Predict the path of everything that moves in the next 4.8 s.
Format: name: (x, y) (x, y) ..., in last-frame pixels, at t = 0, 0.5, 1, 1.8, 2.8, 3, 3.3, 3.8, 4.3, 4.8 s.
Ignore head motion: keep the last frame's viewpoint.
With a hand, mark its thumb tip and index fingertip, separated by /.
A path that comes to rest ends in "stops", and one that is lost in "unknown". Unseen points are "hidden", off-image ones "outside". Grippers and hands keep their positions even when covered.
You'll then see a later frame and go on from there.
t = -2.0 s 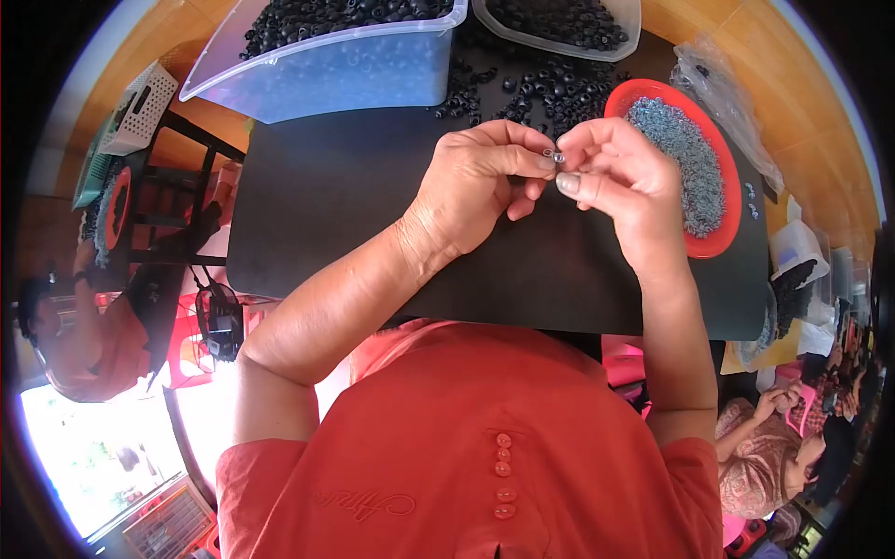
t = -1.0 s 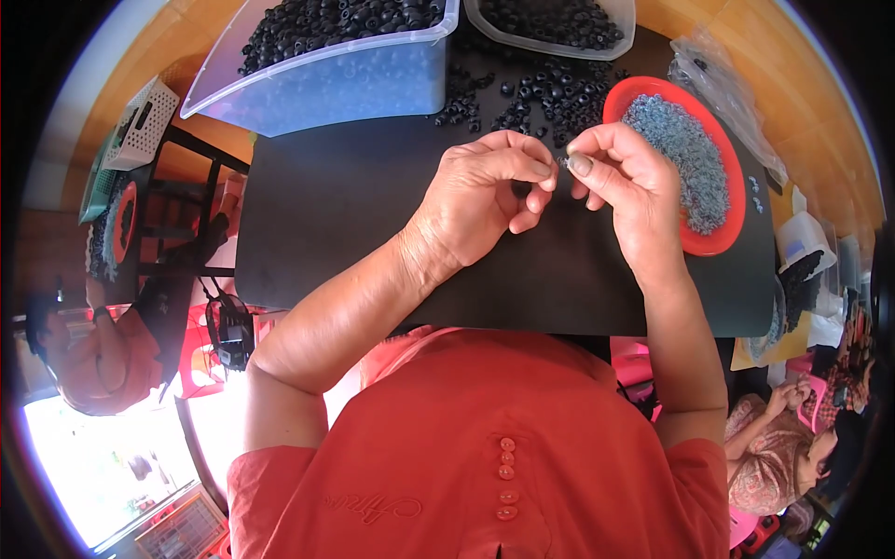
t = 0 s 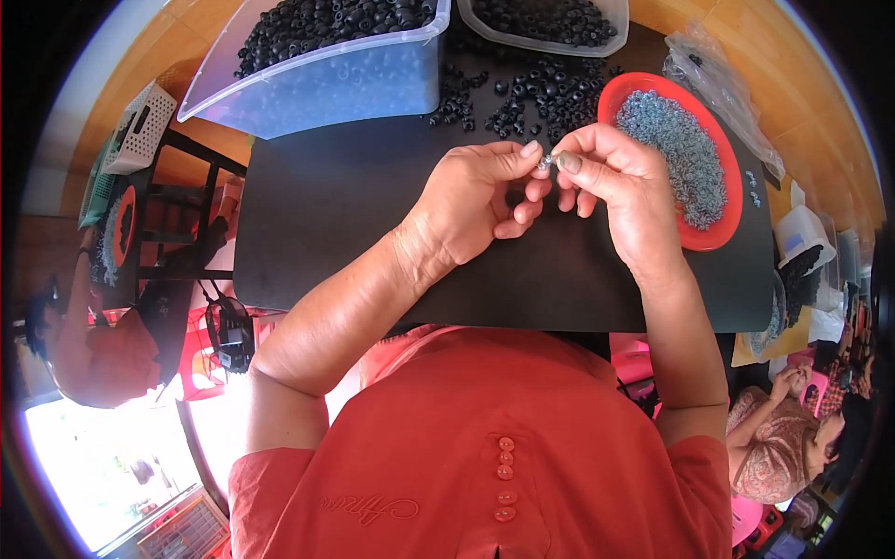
left hand: (535, 145)/(541, 175) (543, 148)/(548, 170) (549, 172)/(541, 169) (546, 157)/(543, 175) (544, 171)/(546, 182) (540, 159)/(547, 171) (557, 181)/(550, 170) (530, 145)/(538, 151) (533, 151)/(537, 150) (535, 146)/(539, 140)
right hand: (567, 157)/(561, 164) (567, 147)/(567, 157) (563, 151)/(567, 162) (560, 153)/(562, 158) (561, 169)/(556, 156) (566, 167)/(561, 151) (568, 163)/(565, 146) (558, 164)/(553, 146) (560, 158)/(557, 172) (561, 158)/(556, 163)

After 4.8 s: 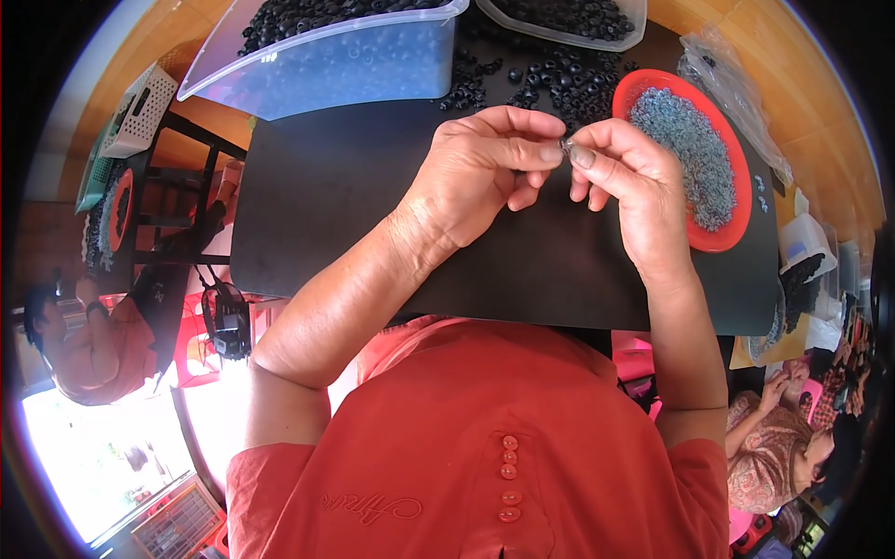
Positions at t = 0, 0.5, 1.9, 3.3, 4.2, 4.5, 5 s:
small tangled cluster of metal springs: (566, 144) (564, 161) (570, 155) (571, 159) (571, 172) (565, 158) (563, 157)
left hand: (551, 136)/(555, 131) (551, 143)/(556, 136) (551, 144)/(553, 162) (560, 147)/(557, 167) (566, 156)/(558, 163) (550, 148)/(554, 169) (547, 146)/(553, 171)

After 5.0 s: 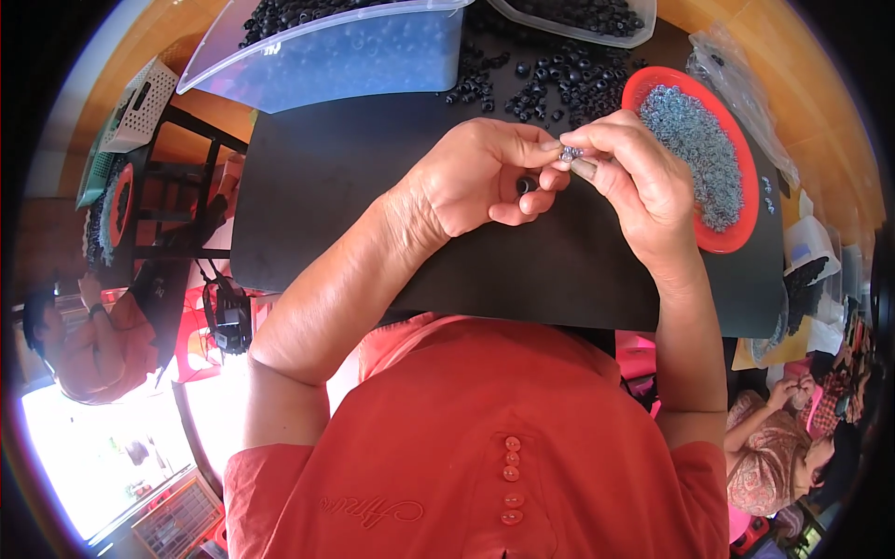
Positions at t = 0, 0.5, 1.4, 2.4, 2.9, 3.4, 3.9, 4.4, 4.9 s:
small tangled cluster of metal springs: (571, 154) (582, 162) (581, 158) (576, 169) (584, 140) (574, 143) (576, 155) (570, 161) (570, 166)
left hand: (554, 143)/(560, 168) (578, 173)/(571, 165) (568, 165)/(568, 152) (555, 171)/(567, 161) (562, 140)/(561, 149) (568, 142)/(572, 161) (569, 157)/(565, 167) (566, 167)/(562, 172) (559, 165)/(556, 163)
right hand: (584, 159)/(578, 137) (588, 144)/(587, 156) (591, 138)/(586, 156) (593, 149)/(581, 172) (594, 134)/(590, 145) (588, 150)/(594, 148) (587, 153)/(574, 134) (586, 160)/(580, 148) (580, 162)/(573, 148)

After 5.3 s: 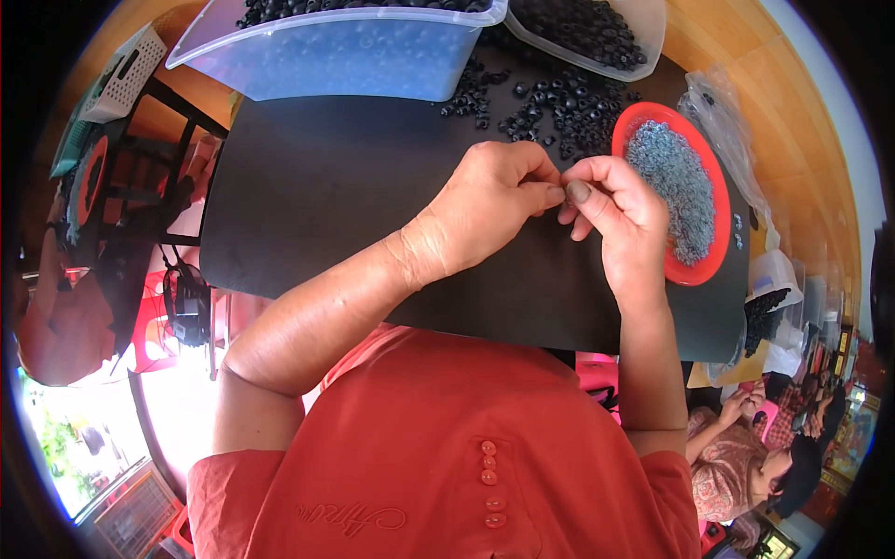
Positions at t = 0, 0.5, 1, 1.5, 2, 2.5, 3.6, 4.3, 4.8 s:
left hand: (557, 196)/(548, 196) (562, 207)/(561, 180) (566, 208)/(553, 188) (569, 189)/(558, 191) (570, 200)/(556, 187) (565, 186)/(555, 185) (573, 200)/(564, 179) (566, 196)/(565, 186) (558, 187)/(554, 190)
right hand: (573, 185)/(567, 177) (583, 177)/(578, 166) (582, 178)/(579, 165) (590, 176)/(590, 156) (587, 180)/(593, 157) (580, 182)/(577, 156) (586, 185)/(588, 169) (593, 188)/(585, 166) (575, 198)/(568, 176)

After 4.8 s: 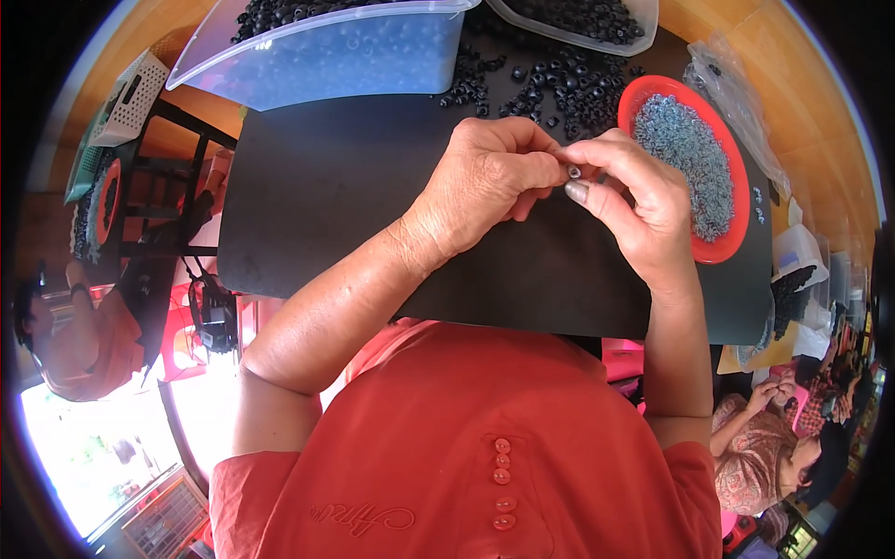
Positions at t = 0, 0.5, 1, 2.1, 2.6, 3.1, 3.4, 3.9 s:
small tangled cluster of metal springs: (573, 172) (585, 182) (572, 157) (575, 156) (574, 157) (577, 156) (578, 152) (574, 171)
left hand: (562, 168)/(560, 171) (567, 175)/(566, 186) (559, 150)/(558, 174) (560, 145)/(557, 165) (556, 148)/(556, 167) (568, 150)/(564, 173) (559, 143)/(564, 168) (571, 157)/(567, 175)
right hand: (581, 177)/(570, 155) (587, 181)/(587, 169) (575, 168)/(582, 144) (577, 167)/(578, 143) (575, 165)/(572, 145) (586, 155)/(581, 149) (586, 156)/(573, 142) (587, 160)/(581, 148)

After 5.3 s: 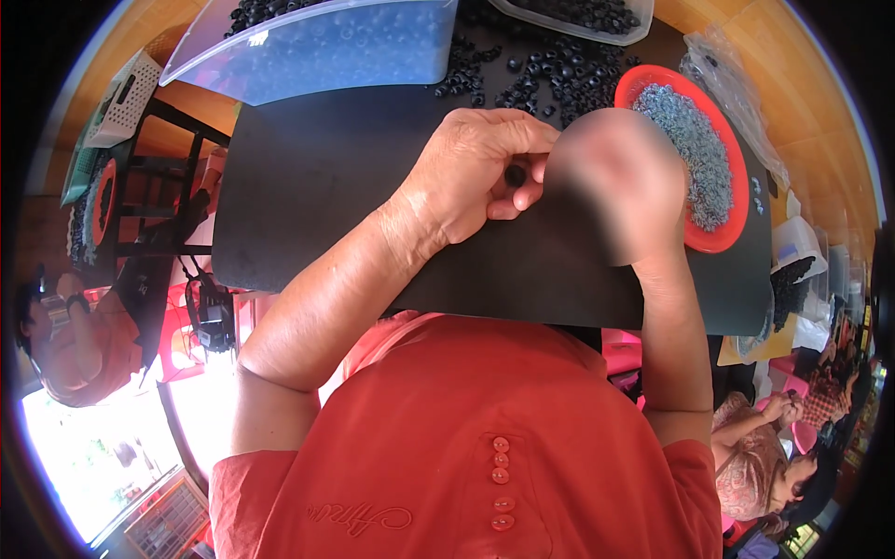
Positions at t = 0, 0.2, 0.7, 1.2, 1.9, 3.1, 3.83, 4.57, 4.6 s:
small tangled cluster of metal springs: hidden (570, 135) (567, 139) (563, 152) (573, 143) (535, 140) stops
small black plastic cap: (515, 175) (516, 174) (508, 169) (513, 184) hidden (487, 203) (539, 295) (616, 164) (616, 166)
left hand: (552, 130)/(556, 150) (559, 133)/(559, 153) (547, 115)/(550, 143) (558, 122)/(544, 175) (562, 139)/(558, 172) (508, 148)/(526, 152) (527, 247)/(568, 259) (511, 138)/(529, 125) (514, 141)/(532, 129)
right hand: (580, 153)/(586, 139) (577, 145)/(583, 134) (583, 142)/(581, 144) (573, 155)/(582, 148) (583, 141)/(585, 148) (637, 195)/(642, 193) (564, 284)/(565, 285) (649, 179)/(646, 165) (641, 181)/(638, 166)

